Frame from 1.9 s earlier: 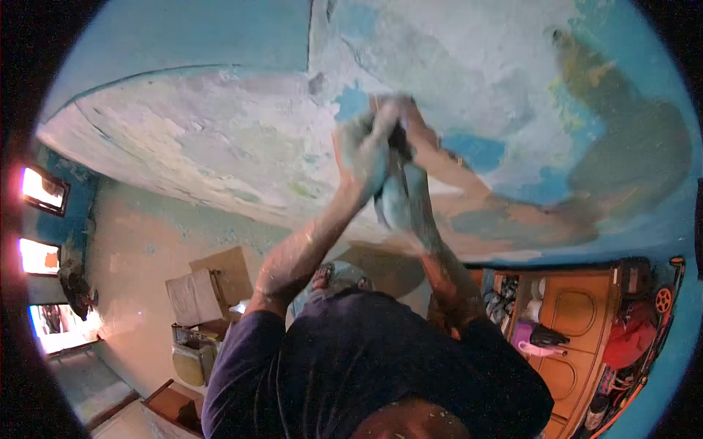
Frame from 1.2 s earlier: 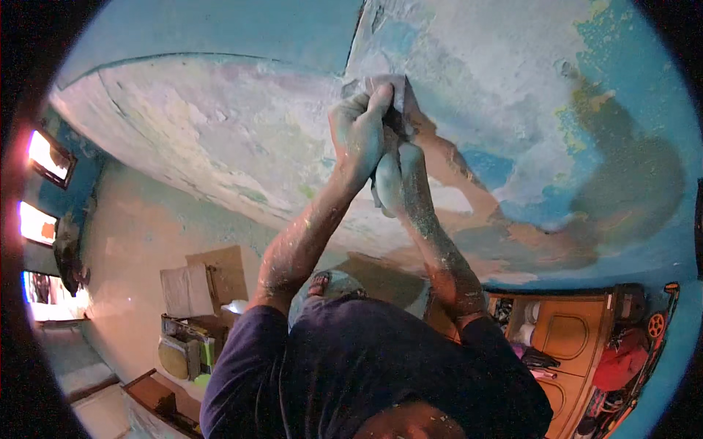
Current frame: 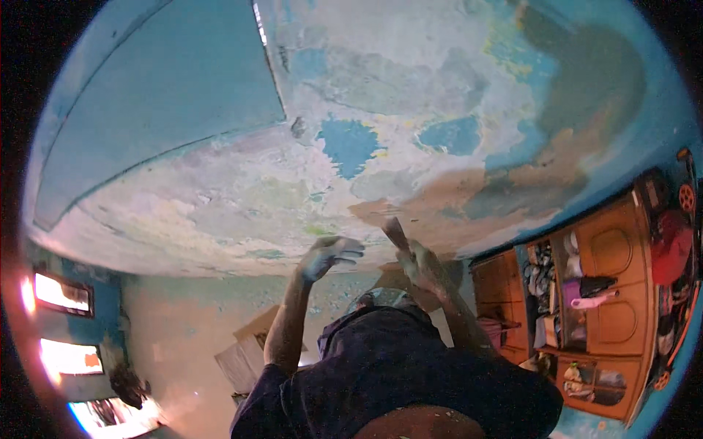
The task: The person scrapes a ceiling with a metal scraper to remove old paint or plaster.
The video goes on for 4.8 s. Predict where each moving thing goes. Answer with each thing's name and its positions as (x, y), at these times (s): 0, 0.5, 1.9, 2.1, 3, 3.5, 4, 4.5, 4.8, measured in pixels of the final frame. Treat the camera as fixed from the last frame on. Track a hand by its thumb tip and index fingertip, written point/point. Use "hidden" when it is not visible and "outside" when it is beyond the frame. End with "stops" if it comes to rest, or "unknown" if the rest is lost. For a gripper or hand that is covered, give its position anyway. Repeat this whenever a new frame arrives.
metal scraper with yellow handle: (400, 240) (393, 165) (406, 153) (410, 149) (436, 144) (389, 178) (398, 165) (402, 161) (396, 154)
left hand: (346, 241)/(358, 243) (396, 147)/(405, 153) (415, 135)/(418, 133) (423, 130)/(427, 126) (453, 119)/(452, 122) (384, 161)/(394, 175) (394, 145)/(400, 160) (391, 136)/(400, 143) (384, 132)/(392, 156)
right hand: (400, 251)/(406, 236) (397, 164)/(374, 184) (399, 157)/(375, 174) (405, 154)/(384, 162) (436, 140)/(415, 145) (380, 182)/(373, 190) (397, 167)/(386, 161) (394, 169)/(391, 165) (393, 162)/(388, 161)

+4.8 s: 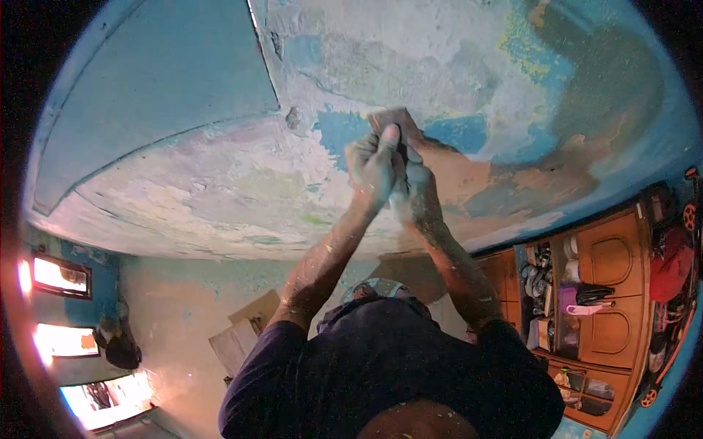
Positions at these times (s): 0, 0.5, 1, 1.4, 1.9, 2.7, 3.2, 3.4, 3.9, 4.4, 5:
metal scraper with yellow handle: (399, 149) (415, 167) (406, 163) (418, 169) (417, 182) (417, 175) (401, 169) (411, 177) (403, 174) (391, 176) (400, 184)
left hand: (388, 126)/(395, 152) (400, 148)/(418, 160) (383, 145)/(403, 147) (397, 149)/(414, 156) (392, 152)/(413, 153) (390, 146)/(411, 149) (378, 144)/(401, 143) (389, 150)/(411, 158) (384, 151)/(402, 158) (379, 157)/(394, 172) (387, 163)/(402, 174)
right hand: (396, 158)/(390, 156) (406, 178)/(407, 163) (403, 181)/(404, 158) (412, 184)/(411, 159) (423, 178)/(420, 196) (424, 173)/(426, 194) (412, 174)/(403, 184) (417, 174)/(412, 193) (410, 182)/(398, 195) (392, 186)/(380, 187) (400, 194)/(395, 207)

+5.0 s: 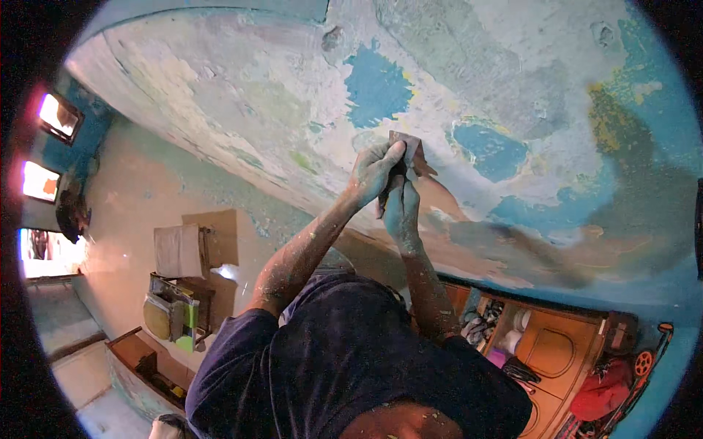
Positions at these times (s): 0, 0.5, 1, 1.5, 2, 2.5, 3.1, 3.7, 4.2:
metal scraper with yellow handle: (400, 168) (396, 153) (399, 156) (400, 168) (401, 153) (396, 145) (403, 165) (403, 162) (381, 208)
left hand: (399, 141)/(407, 159) (396, 131)/(398, 153) (399, 127)/(404, 150) (401, 140)/(403, 165) (401, 125)/(402, 151) (398, 121)/(401, 145) (404, 128)/(403, 152) (407, 133)/(407, 156) (385, 183)/(390, 205)
right hand: (394, 177)/(382, 187) (377, 167)/(377, 158) (398, 172)/(386, 160) (391, 179)/(383, 165) (386, 166)/(379, 150) (366, 172)/(372, 153) (398, 184)/(395, 157) (393, 180)/(392, 162) (378, 215)/(371, 227)

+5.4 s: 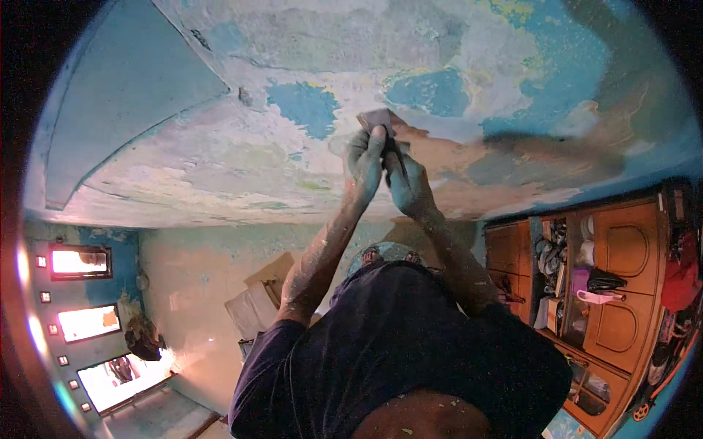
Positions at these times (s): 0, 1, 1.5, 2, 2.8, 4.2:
metal scraper with yellow handle: (388, 146) (418, 144) (407, 138) (409, 143) (388, 138) (410, 160)
left hand: (378, 130)/(391, 138) (403, 125)/(418, 133) (391, 123)/(406, 129) (393, 124)/(408, 132) (375, 119)/(391, 128) (400, 141)/(412, 151)
right hand: (391, 159)/(383, 164) (428, 160)/(425, 150) (421, 158)/(420, 152) (415, 164)/(410, 163) (397, 151)/(394, 143) (412, 172)/(406, 181)

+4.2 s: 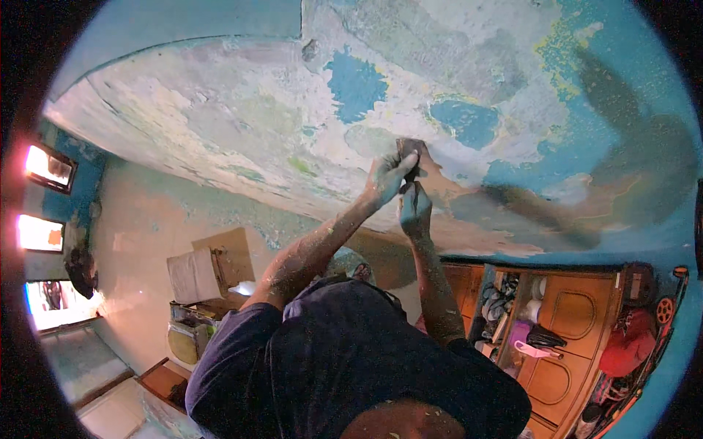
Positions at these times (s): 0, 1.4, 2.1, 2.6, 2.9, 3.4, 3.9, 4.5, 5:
metal scraper with yellow handle: (412, 173) (416, 167) (442, 145) (396, 168) (398, 148) (415, 138) (462, 148) (415, 147) (434, 153)
left hand: (413, 153)/(417, 166) (414, 144)/(420, 157) (420, 125)/(438, 140) (388, 148)/(398, 152) (398, 123)/(403, 128) (408, 109)/(416, 125) (423, 125)/(446, 141) (391, 129)/(405, 146) (422, 130)/(426, 148)
right hand: (409, 185)/(399, 192) (424, 183)/(424, 173) (456, 161)/(462, 149) (403, 189)/(399, 191) (393, 167)/(391, 170) (424, 166)/(426, 162) (472, 163)/(484, 152) (426, 165)/(434, 160) (444, 174)/(452, 167)

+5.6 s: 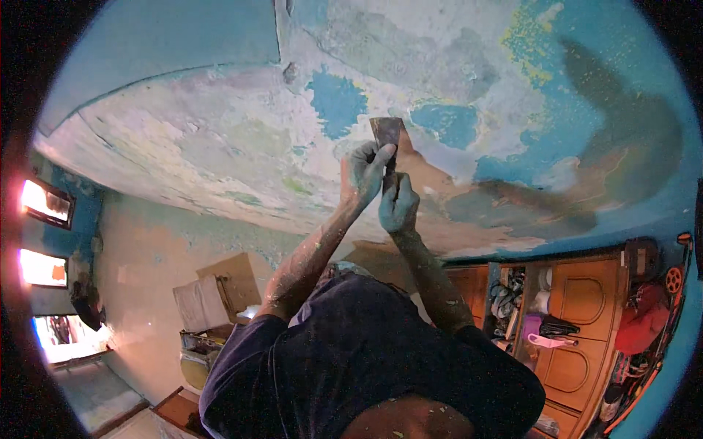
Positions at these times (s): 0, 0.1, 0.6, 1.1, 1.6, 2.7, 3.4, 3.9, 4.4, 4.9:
metal scraper with yellow handle: (390, 162) (388, 145) (392, 161) (426, 144) (420, 133) (426, 170) (406, 173) (361, 174) (357, 159) (355, 135)
left hand: (389, 149)/(387, 158) (387, 128)/(385, 141) (392, 143)/(389, 156) (403, 132)/(423, 146) (398, 125)/(423, 140) (417, 154)/(423, 162) (385, 157)/(399, 160) (357, 161)/(360, 170) (349, 143)/(358, 157) (347, 119)/(351, 142)
right hand: (390, 178)/(390, 177) (384, 165)/(385, 166) (393, 178)/(394, 175) (447, 159)/(458, 151) (435, 142)/(444, 132) (435, 191)/(441, 192) (409, 190)/(413, 182) (357, 171)/(351, 177) (354, 158)/(356, 145) (348, 136)/(343, 125)

